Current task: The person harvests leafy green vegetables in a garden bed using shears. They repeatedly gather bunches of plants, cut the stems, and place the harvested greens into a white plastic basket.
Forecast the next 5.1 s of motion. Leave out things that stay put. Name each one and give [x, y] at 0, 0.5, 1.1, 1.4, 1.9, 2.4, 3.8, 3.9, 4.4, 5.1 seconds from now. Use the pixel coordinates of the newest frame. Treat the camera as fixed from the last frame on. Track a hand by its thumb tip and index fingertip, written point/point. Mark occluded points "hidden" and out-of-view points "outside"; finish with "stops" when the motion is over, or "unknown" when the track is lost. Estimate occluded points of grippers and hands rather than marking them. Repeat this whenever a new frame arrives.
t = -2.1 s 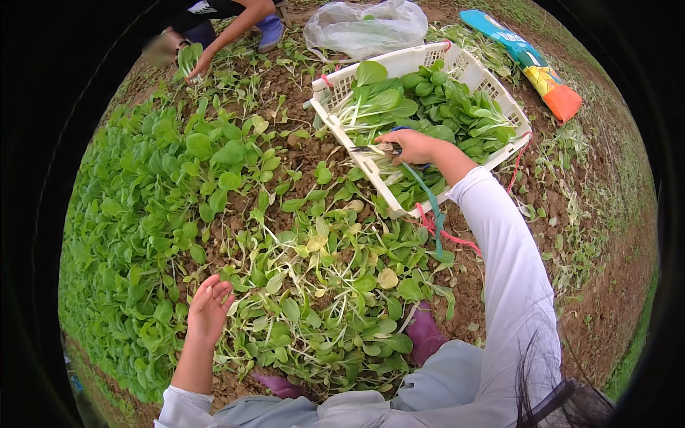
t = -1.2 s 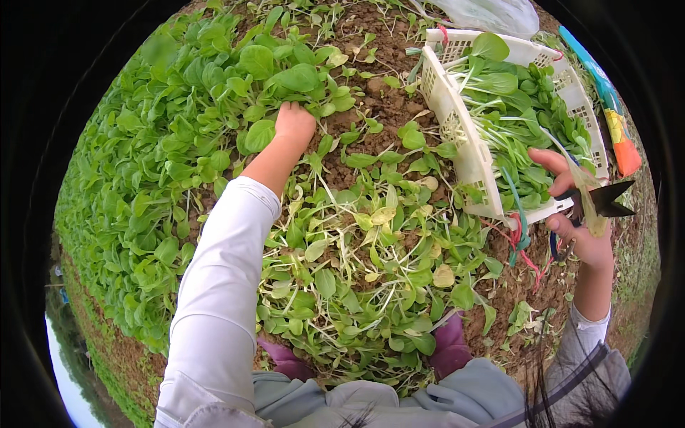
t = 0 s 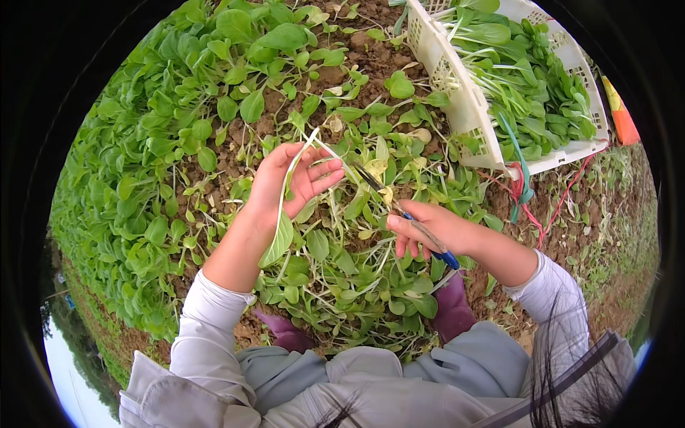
blue-handled shears: [401, 212] [414, 193] [400, 208] [411, 195] [415, 198] [411, 206] [386, 215] [391, 203] [399, 203] [384, 211]
bunch of small leafy greens: [289, 193] [305, 186] [301, 224] [232, 121] [234, 97] [233, 113] [298, 221] [304, 189] [225, 99] [274, 168]
left hand: [300, 143]/[306, 158] [300, 141]/[307, 148] [352, 189]/[341, 194] [270, 112]/[273, 106] [271, 81]/[269, 79] [260, 110]/[258, 106] [341, 196]/[339, 200] [326, 177]/[321, 177] [259, 88]/[259, 87] [306, 153]/[304, 162]
right hand: [388, 219]/[391, 230] [404, 194]/[400, 215] [389, 215]/[398, 230] [398, 200]/[406, 216] [404, 208]/[411, 220] [400, 216]/[407, 227] [378, 220]/[386, 239] [382, 212]/[390, 232] [390, 209]/[394, 231] [375, 220]/[382, 236]

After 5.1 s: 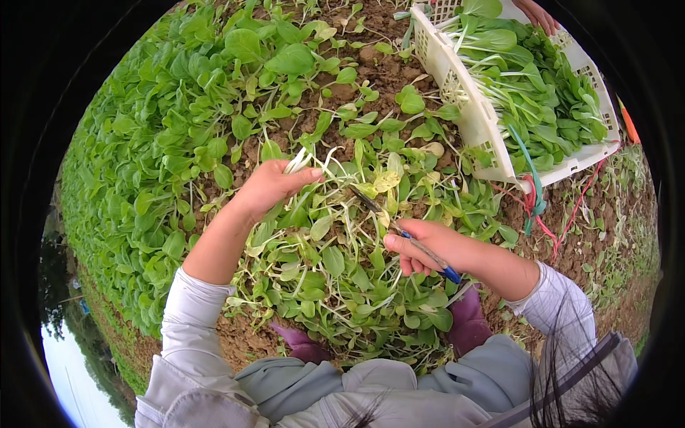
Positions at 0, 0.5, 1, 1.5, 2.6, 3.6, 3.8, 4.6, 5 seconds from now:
blue-handled shears: [396, 228] [404, 227] [406, 226] [405, 235] [392, 235] [420, 214] [424, 213] [394, 240] [392, 235]
bunch of small leafy greens: [287, 187] [292, 194] [264, 151] [258, 177] [298, 206] [261, 97] [257, 95] [293, 226] [300, 235]
left hand: [317, 172]/[316, 180] [312, 162]/[309, 172] [271, 114]/[263, 124] [270, 141]/[266, 146] [320, 185]/[318, 187] [297, 89]/[299, 84] [294, 90]/[295, 87] [315, 200]/[311, 205] [319, 210]/[316, 216]
right hand: [387, 238]/[395, 253] [392, 237]/[404, 252] [395, 236]/[404, 250] [392, 245]/[400, 256] [379, 238]/[386, 264] [406, 220]/[412, 238] [410, 219]/[418, 238] [378, 249]/[388, 258] [373, 244]/[388, 257]

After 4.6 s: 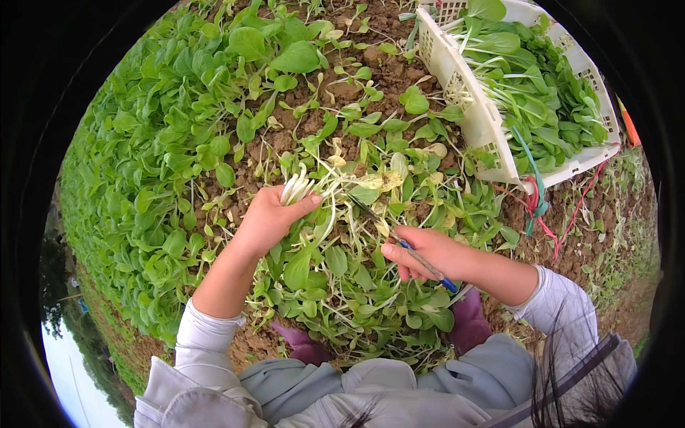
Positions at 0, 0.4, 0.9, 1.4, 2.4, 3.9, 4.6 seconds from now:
blue-handled shears: [398, 240] [396, 234] [404, 188] [442, 158] [436, 158] [511, 257] [505, 274]
bunch of small leafy greens: [298, 225] [303, 234] [325, 240] [298, 222] [290, 185] [542, 105] [538, 107]
left hand: [320, 199]/[316, 204] [324, 209]/[320, 215] [347, 222]/[341, 225] [319, 193]/[333, 196] [275, 141]/[304, 134] [483, 58]/[501, 63] [524, 118]/[524, 87]
right hand: [383, 248]/[392, 257] [378, 243]/[392, 256] [373, 207]/[387, 201] [423, 182]/[439, 174] [424, 180]/[438, 182] [497, 258]/[499, 259] [493, 279]/[496, 279]

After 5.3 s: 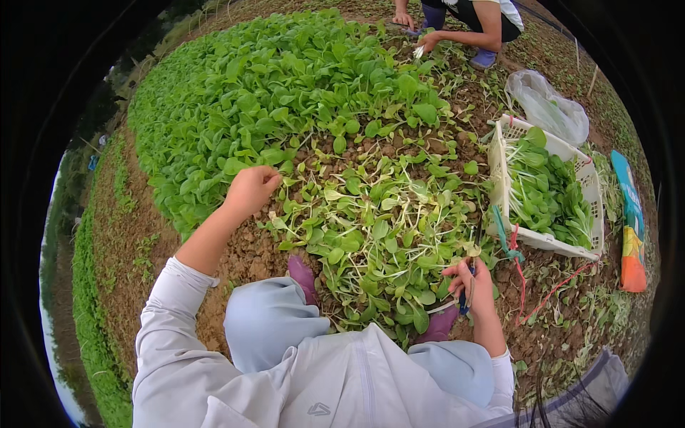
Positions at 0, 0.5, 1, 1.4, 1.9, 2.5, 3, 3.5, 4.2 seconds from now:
blue-handled shears: [471, 270] [443, 212] [395, 131] [384, 113] [364, 132] [305, 124] [360, 216] [352, 222] [333, 247]
bunch of broad leafy greens: hidden hidden hidden hidden hidden hidden [281, 160] [273, 170] [303, 181]
left hand: [285, 185]/[280, 186] [295, 357]/[292, 362] [306, 366]/[302, 371] [281, 358]/[277, 364] [250, 331]/[247, 335] [222, 236]/[223, 241] [267, 156]/[272, 154] [261, 169]/[262, 167] [319, 172]/[321, 179]
right hand: [464, 258]/[462, 264] [428, 178]/[430, 194] [385, 125]/[389, 137] [376, 106]/[379, 116] [359, 127]/[362, 136] [293, 112]/[311, 127] [347, 208]/[353, 219] [340, 219]/[342, 225] [321, 240]/[324, 247]

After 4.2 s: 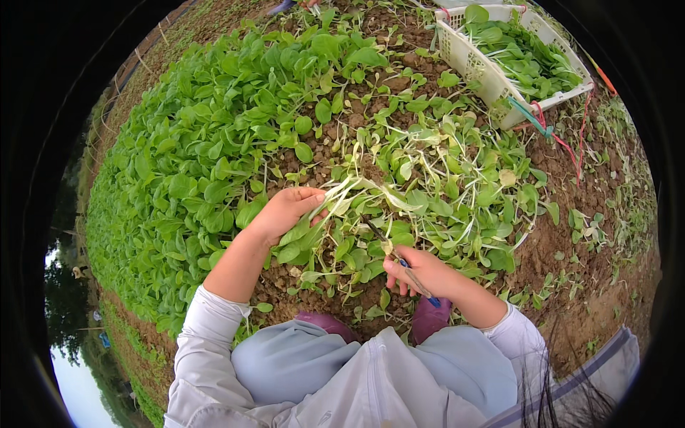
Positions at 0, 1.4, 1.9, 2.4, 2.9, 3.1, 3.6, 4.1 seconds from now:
blue-handled shears: [399, 260] [430, 244] [427, 254] [425, 258] [424, 260] [419, 261] [397, 261] [429, 227]
bunch of broad leafy greens: [310, 219] [382, 237] [257, 235] [259, 268] [250, 274] [240, 266] [330, 237] [352, 232]
left hand: [320, 197]/[326, 202] [382, 234]/[374, 235] [249, 234]/[245, 236] [265, 256]/[255, 251] [261, 257]/[249, 255] [252, 257]/[239, 253] [345, 232]/[333, 218] [361, 238]/[363, 219]
right hand: [385, 265]/[387, 266] [418, 243]/[421, 260] [415, 256]/[420, 265] [413, 262]/[417, 269] [412, 265]/[416, 271] [407, 266]/[410, 272] [381, 268]/[393, 269] [404, 235]/[409, 237]

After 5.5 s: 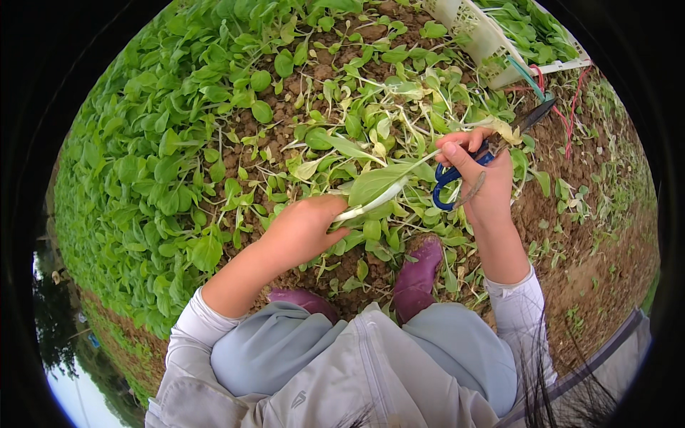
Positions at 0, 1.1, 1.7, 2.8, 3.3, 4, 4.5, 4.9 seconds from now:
blue-handled shears: [492, 150] [434, 152] [434, 140] [395, 151] [394, 149] [406, 202] [388, 223] [402, 209]
bunch of broad leafy greens: [348, 212] [343, 228] [333, 226] [358, 215] [359, 218] [301, 192] [308, 195] [300, 198]
left hand: [344, 234]/[340, 213] [346, 235]/[368, 228] [340, 196]/[369, 207] [368, 196]/[348, 173] [333, 164]/[353, 174] [273, 152]/[289, 147] [280, 153]/[289, 159] [274, 155]/[281, 161]
right hand: [448, 145]/[471, 149] [403, 180]/[421, 165] [402, 155]/[412, 149] [365, 164]/[379, 161] [362, 158]/[376, 153] [391, 209]/[392, 191] [371, 232]/[371, 207] [386, 214]/[384, 207]

